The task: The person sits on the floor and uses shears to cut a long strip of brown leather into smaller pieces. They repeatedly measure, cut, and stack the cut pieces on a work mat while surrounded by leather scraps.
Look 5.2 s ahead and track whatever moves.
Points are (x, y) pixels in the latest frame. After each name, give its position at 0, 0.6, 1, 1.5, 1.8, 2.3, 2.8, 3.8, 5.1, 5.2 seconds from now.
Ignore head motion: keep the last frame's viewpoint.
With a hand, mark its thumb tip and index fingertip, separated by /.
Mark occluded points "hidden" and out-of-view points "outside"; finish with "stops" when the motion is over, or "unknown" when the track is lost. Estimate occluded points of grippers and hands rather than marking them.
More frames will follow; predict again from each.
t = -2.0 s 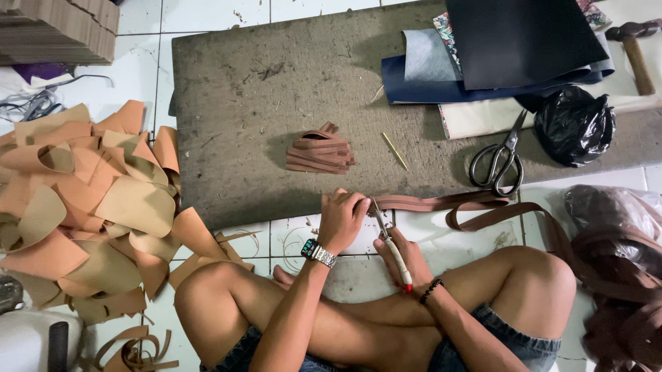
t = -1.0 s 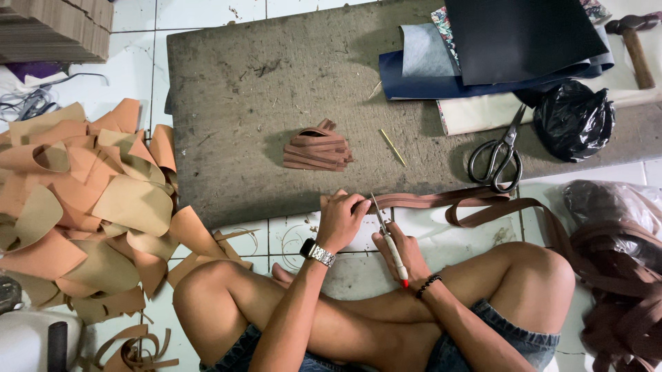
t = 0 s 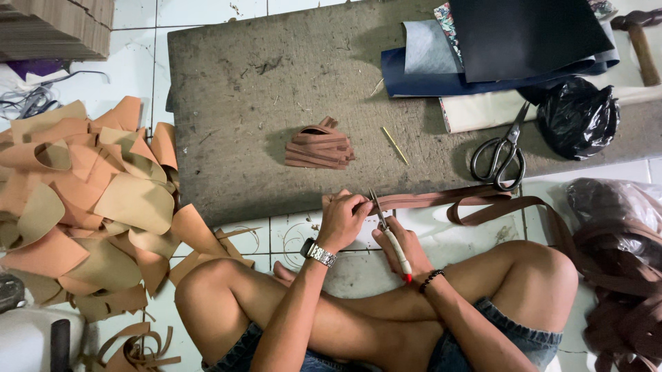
red and white handled shears: (392, 240) (393, 237) (406, 230) (433, 162) (439, 157) stops
long brown leather strip: (445, 196) (446, 198) (446, 198) (423, 204) (455, 201) (452, 206) (448, 199) (447, 194) stops
short brown leather piece: hidden (328, 199) (326, 139) stops
left hand: (371, 204)/(367, 207) (372, 200)/(367, 204) (348, 148)/(343, 149) (364, 223)/(362, 217) (361, 225)/(367, 220) (341, 208)/(345, 204) (370, 231)/(363, 200) (358, 228)/(356, 195) (362, 225)/(365, 194) (363, 224)/(365, 193)
right hand: (375, 235)/(379, 237) (380, 229)/(385, 233) (390, 219)/(395, 223) (433, 174)/(445, 151) (411, 193)/(410, 190) (384, 203)/(381, 200) (383, 193)/(380, 186) (381, 183)/(387, 179) (386, 182)/(393, 179) (389, 181)/(395, 179)

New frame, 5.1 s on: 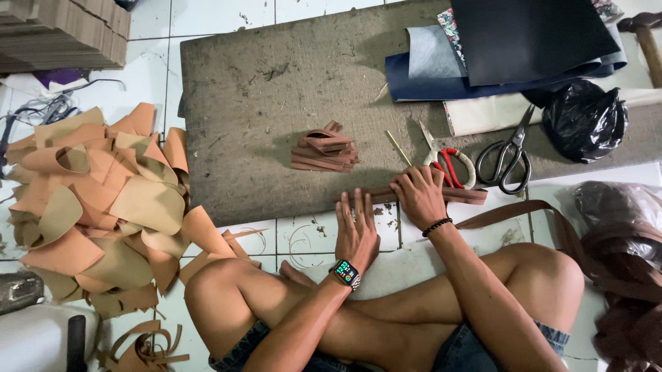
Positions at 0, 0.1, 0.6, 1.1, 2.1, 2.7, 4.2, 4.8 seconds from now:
red and white handled shears: (442, 159) (442, 159) (437, 159) (468, 133) (414, 187) (421, 172) (403, 248) (398, 241)
long brown leather strip: (453, 194) (454, 195) (421, 193) (434, 194) (463, 197) (414, 190) (443, 190) (441, 191)
left hand: (366, 227)/(369, 196) (367, 226)/(369, 196) (372, 231)/(372, 195) (372, 229)/(375, 194) (376, 231)/(384, 195) (376, 228)/(378, 192) (380, 222)/(376, 193) (376, 221)/(376, 193)
right hand: (390, 184)/(397, 182) (392, 184)/(398, 182) (436, 176)/(445, 161) (467, 152)/(478, 128) (417, 203)/(418, 180) (425, 184)/(423, 165) (387, 236)/(395, 248) (384, 231)/(393, 242)

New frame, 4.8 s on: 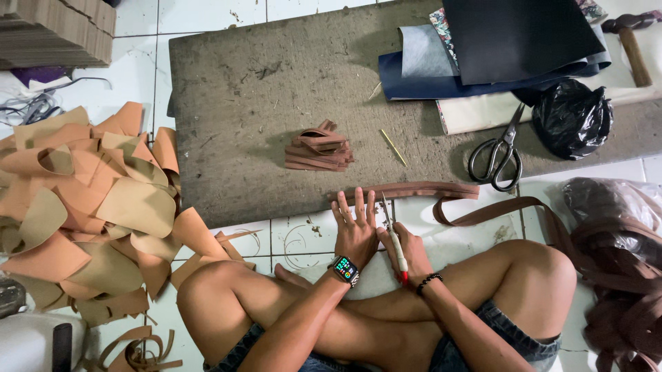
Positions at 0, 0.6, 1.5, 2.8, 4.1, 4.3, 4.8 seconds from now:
red and white handled shears: (395, 240) (396, 239) (390, 244) (387, 244) (406, 230) (405, 227) (432, 157)
long brown leather strip: (437, 189) (437, 189) (434, 201) (435, 201) (435, 206) (435, 206) (430, 201)
left hand: (373, 220)/(372, 192) (381, 224)/(371, 192) (368, 199)/(364, 203) (369, 207)/(365, 208) (342, 153)/(342, 153) (336, 147)/(338, 133) (389, 188)/(382, 186)
right hand: (380, 230)/(390, 241) (380, 228)/(389, 238) (377, 236)/(381, 240) (374, 232)/(380, 240) (389, 219)/(390, 223) (390, 217)/(403, 208) (435, 166)/(438, 148)

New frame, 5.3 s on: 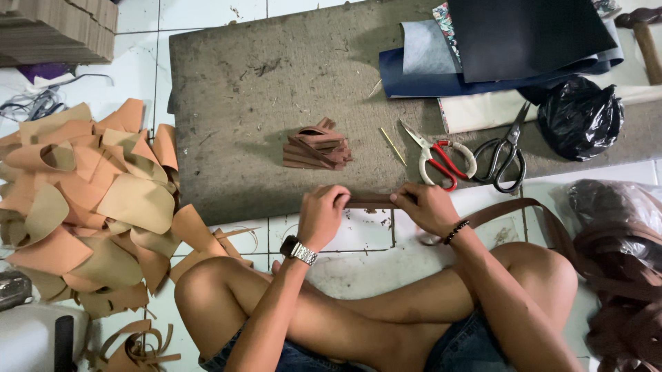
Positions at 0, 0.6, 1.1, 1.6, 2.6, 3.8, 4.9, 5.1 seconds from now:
red and white handled shears: (439, 156) (439, 156) (439, 156) (439, 156) (439, 156) (431, 154) (397, 245) (397, 246)
long brown leather strip: (398, 200) (389, 193) (388, 191) (387, 192) (389, 192) (416, 189) (429, 184) (428, 183)
left hand: (348, 195)/(349, 196) (375, 231)/(364, 197) (375, 227)/(363, 193) (368, 228)/(361, 193) (367, 229)/(364, 193) (370, 228)/(373, 193) stops
right hand: (394, 198)/(399, 201) (385, 191)/(397, 188) (389, 187)/(401, 185) (389, 188)/(398, 183) (392, 187)/(403, 182) (437, 172)/(445, 150) (384, 242)/(391, 253) (384, 240)/(391, 253)

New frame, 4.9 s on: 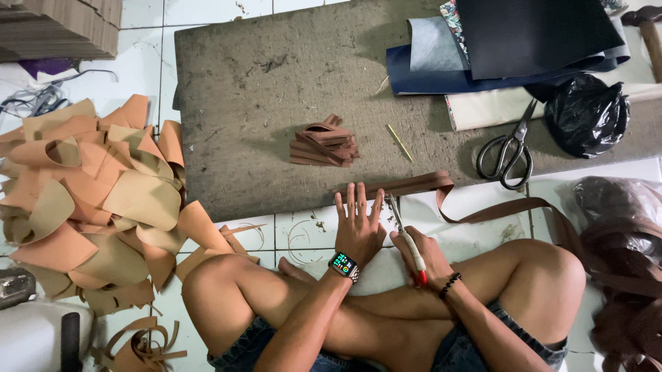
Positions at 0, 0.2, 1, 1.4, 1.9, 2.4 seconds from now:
red and white handled shears: (408, 242) (407, 243) (401, 242) (401, 242) (402, 243) (395, 248)
long brown leather strip: (440, 181) (439, 180) (439, 178) (440, 179) (440, 179) (418, 190)
left hand: (378, 225)/(381, 190) (378, 224)/(382, 190) (377, 219)/(381, 190) (378, 222)/(380, 191) (376, 217)/(382, 190) (367, 193)/(363, 194)
right hand: (394, 239)/(400, 250) (394, 237)/(400, 250) (390, 237)/(394, 234) (388, 233)/(394, 238) (392, 235)/(397, 236) (381, 243)/(389, 242)

